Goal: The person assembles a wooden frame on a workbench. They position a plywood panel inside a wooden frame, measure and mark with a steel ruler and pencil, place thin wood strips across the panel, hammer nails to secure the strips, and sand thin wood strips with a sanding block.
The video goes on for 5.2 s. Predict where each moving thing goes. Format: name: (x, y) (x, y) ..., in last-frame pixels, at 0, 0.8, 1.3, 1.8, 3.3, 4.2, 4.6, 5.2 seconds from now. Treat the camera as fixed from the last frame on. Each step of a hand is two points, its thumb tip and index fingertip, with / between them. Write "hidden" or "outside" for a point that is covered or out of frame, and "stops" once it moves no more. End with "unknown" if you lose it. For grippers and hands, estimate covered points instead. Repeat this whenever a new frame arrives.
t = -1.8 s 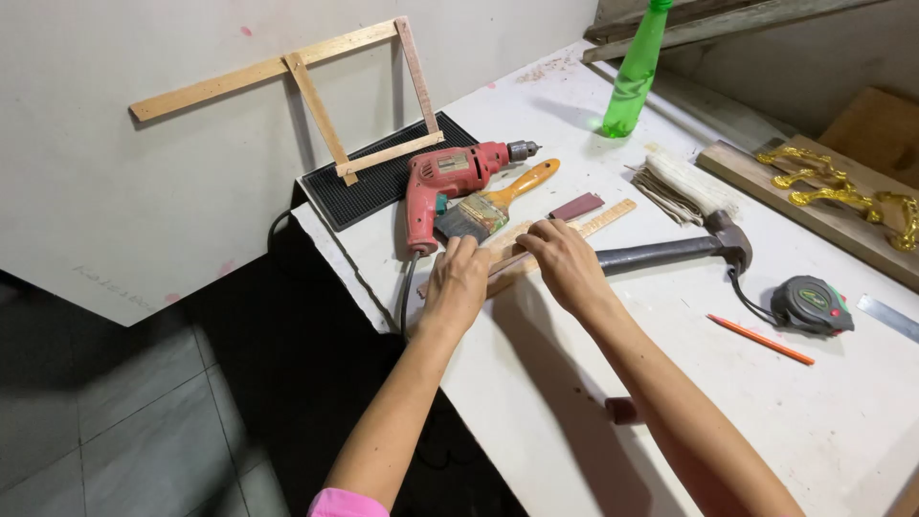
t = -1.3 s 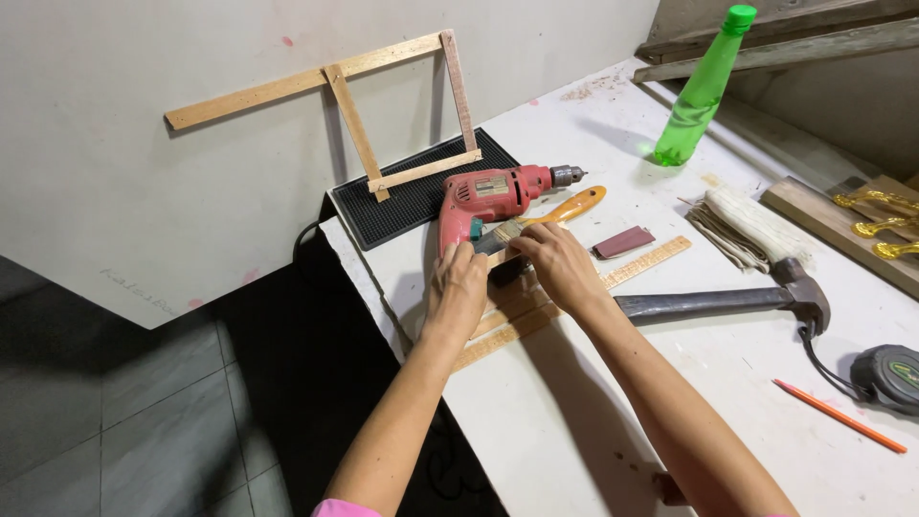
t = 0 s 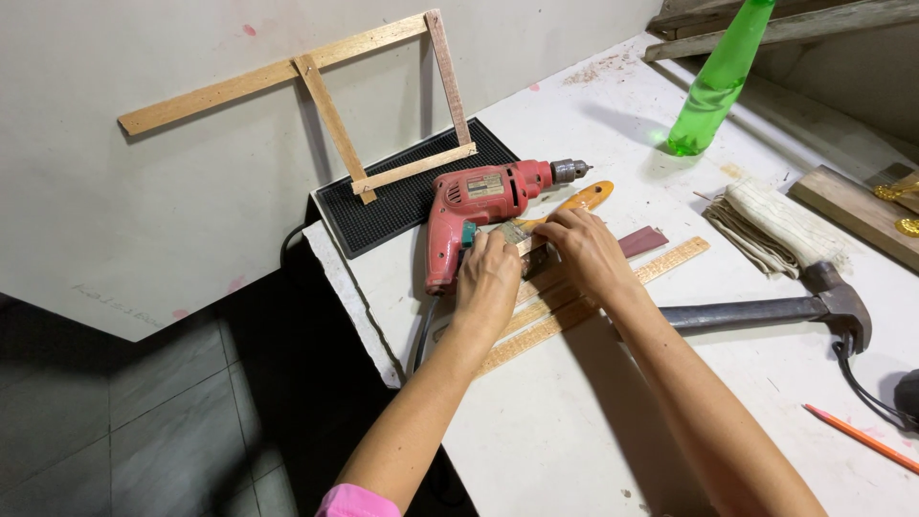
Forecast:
left hand: (503, 262)/(506, 255) (569, 306)/(570, 295) (692, 408)/(687, 402) outside outside outside outside outside
right hand: (558, 243)/(539, 228) (582, 301)/(577, 277) (708, 418)/(708, 389) outside outside outside outside outside

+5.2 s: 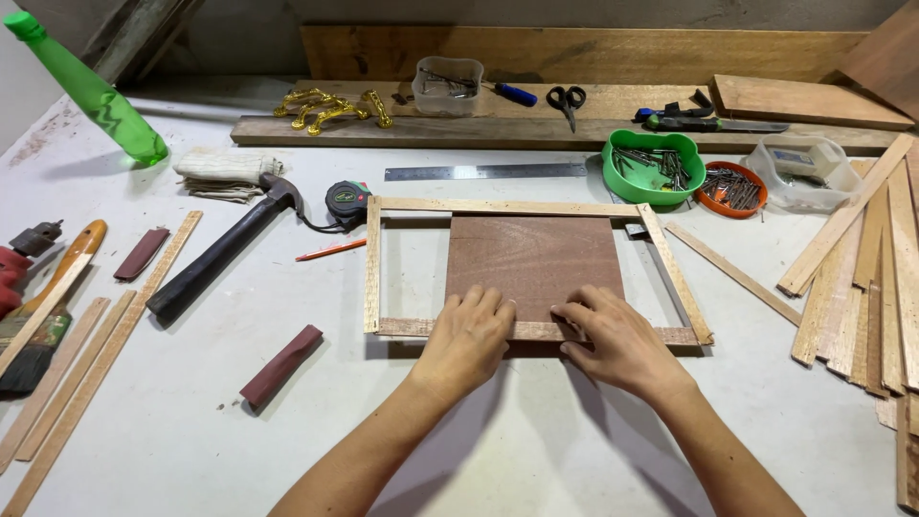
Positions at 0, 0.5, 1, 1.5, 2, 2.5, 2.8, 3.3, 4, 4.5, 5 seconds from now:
rectangular wooden frame: (526, 269) (500, 254) (493, 255) (484, 254) (480, 253) (474, 254) (470, 252) stops
left hand: (492, 337)/(496, 320) (454, 317)/(467, 314) (441, 320)/(456, 316) (488, 316)/(489, 312) (505, 315)/(521, 317) (505, 316)/(517, 318) (499, 316)/(509, 318) (498, 318)/(506, 318) (512, 322)/(505, 315) (519, 327)/(523, 303) (506, 233)/(510, 224)
right hand: (564, 350)/(556, 308) (530, 339)/(528, 313) (516, 338)/(514, 311) (552, 318)/(556, 286) (634, 303)/(654, 284) (633, 303)/(643, 287) (629, 299)/(638, 283) (623, 301)/(634, 287) (589, 301)/(603, 276) (542, 325)/(542, 295) (524, 236)/(520, 214)

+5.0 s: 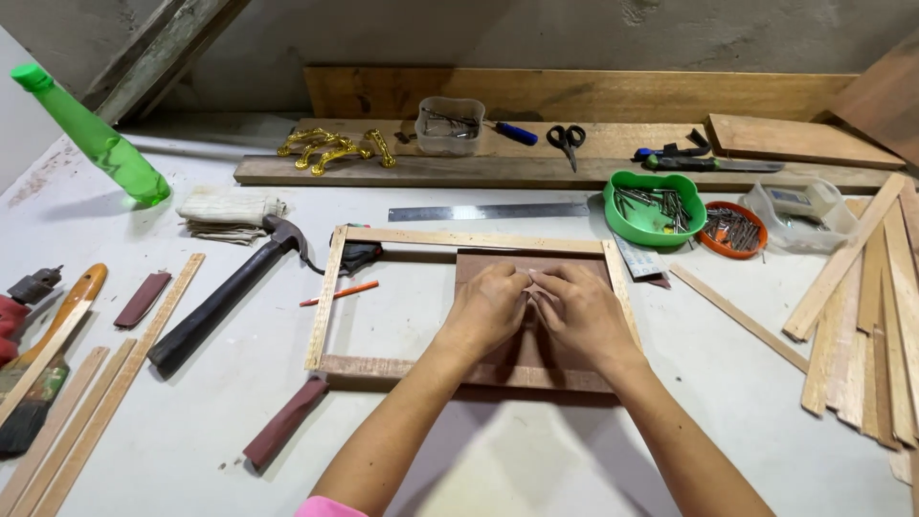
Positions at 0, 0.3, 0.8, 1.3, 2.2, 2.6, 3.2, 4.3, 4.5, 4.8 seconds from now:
steel ruler: (488, 211) (488, 211) (486, 212) (484, 218) (485, 204) (489, 205) (533, 282) (502, 307) (496, 293) (484, 265)
left hand: (521, 292)/(524, 283) (514, 227)/(520, 223) (496, 210)/(500, 202) (492, 209)/(498, 194) (491, 192)/(510, 173) (495, 194)/(512, 181) (531, 262)/(543, 238) (539, 297)/(540, 277) (537, 304)/(537, 276) (521, 280)/(528, 255)
right hand: (539, 296)/(534, 274) (536, 230)/(530, 212) (526, 209)/(520, 193) (526, 210)/(518, 192) (541, 202)/(525, 180) (552, 188)/(534, 174) (571, 232)/(559, 223) (572, 322)/(579, 280) (567, 322)/(577, 277) (560, 311)/(569, 268)

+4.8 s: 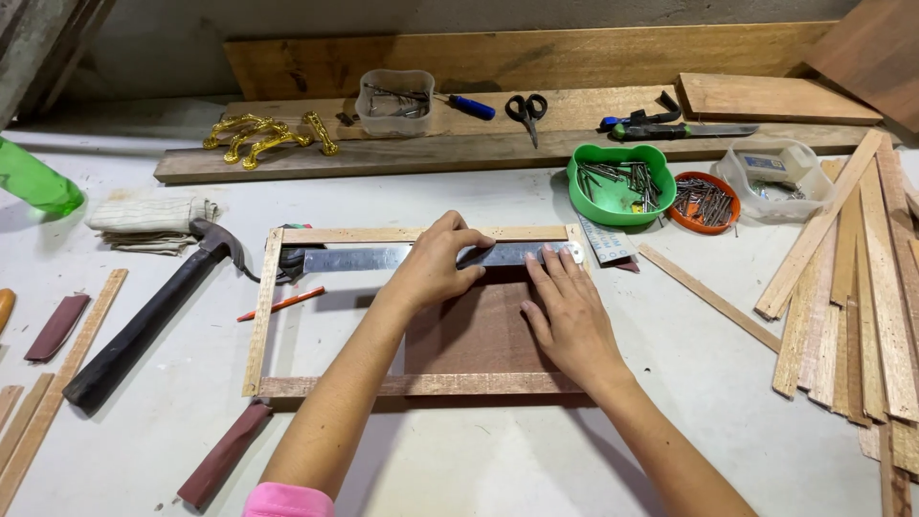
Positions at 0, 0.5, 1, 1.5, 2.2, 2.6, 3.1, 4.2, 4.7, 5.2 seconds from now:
steel ruler: (442, 257) (448, 243) (450, 249) (459, 249) (508, 245) (505, 251) (482, 256) (454, 244) stops
left hand: (481, 273)/(487, 245) (485, 258)/(494, 233) (483, 264)/(492, 237) (492, 261)/(489, 230) (538, 256)/(530, 217) (533, 263)/(536, 223) (511, 272)/(520, 234) (486, 258)/(488, 234) stops
right hand: (524, 304)/(532, 256) (526, 291)/(537, 244) (526, 289)/(538, 247) (524, 288)/(539, 241) (529, 289)/(559, 238) (549, 284)/(576, 245) (561, 278)/(565, 263) (517, 282)/(530, 244) stops

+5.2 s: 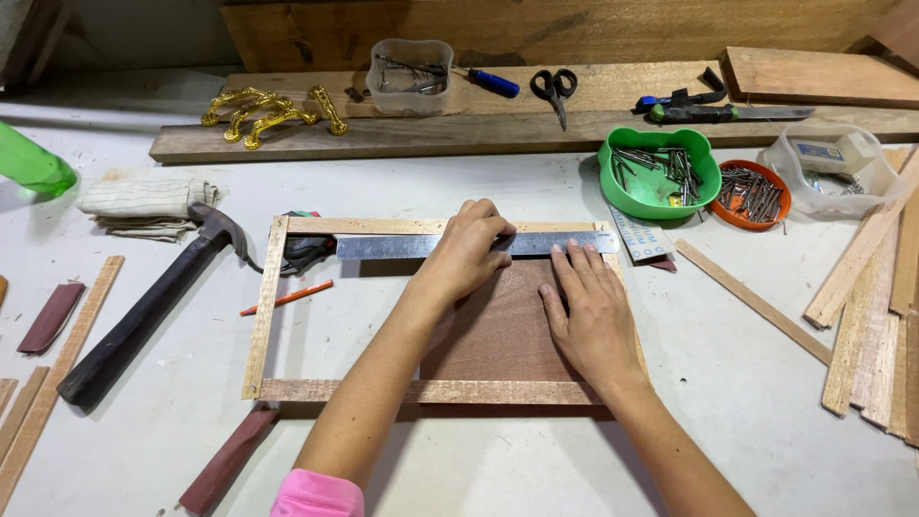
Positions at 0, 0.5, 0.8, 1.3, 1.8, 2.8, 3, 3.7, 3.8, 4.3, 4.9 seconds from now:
steel ruler: (478, 246) (483, 253) (473, 255) (464, 259) (471, 259) (484, 246) (483, 246) (482, 242) (483, 242) (482, 238) (480, 233)
orange pencil: (287, 297) (287, 297) (287, 297) (260, 315) (332, 286) (354, 257) (352, 256) (347, 246) (347, 245) (343, 240) (343, 233)
left hand: (509, 263)/(511, 233) (499, 265)/(502, 230) (408, 263)/(407, 248) (315, 299)/(319, 296) (372, 269)/(366, 259) (408, 256)/(416, 250) (406, 257)/(415, 251) (405, 246)/(423, 231) (404, 245)/(424, 229) (402, 240)/(430, 220) (406, 239)/(423, 220)
right hand: (544, 287)/(559, 248) (534, 288)/(549, 250) (445, 309)/(448, 270) (343, 331)/(337, 294) (412, 317)/(410, 275) (496, 293)/(514, 250) (497, 292)/(513, 249) (499, 290)/(514, 244) (500, 290)/(514, 243) (498, 287)/(516, 239) (496, 286)/(513, 232)

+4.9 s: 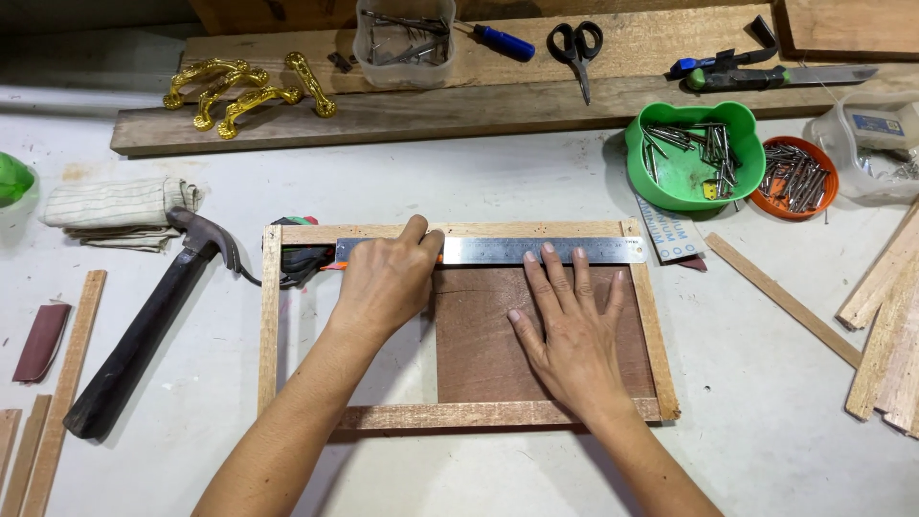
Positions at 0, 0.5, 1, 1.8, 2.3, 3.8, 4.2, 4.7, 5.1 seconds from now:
orange pencil: (340, 266) (336, 269) (434, 222) (464, 221) (477, 219) stops
left hand: (410, 262)/(427, 238) (410, 263)/(424, 246) (458, 211)/(467, 184) (492, 233)/(487, 230) (507, 234)/(496, 233) stops

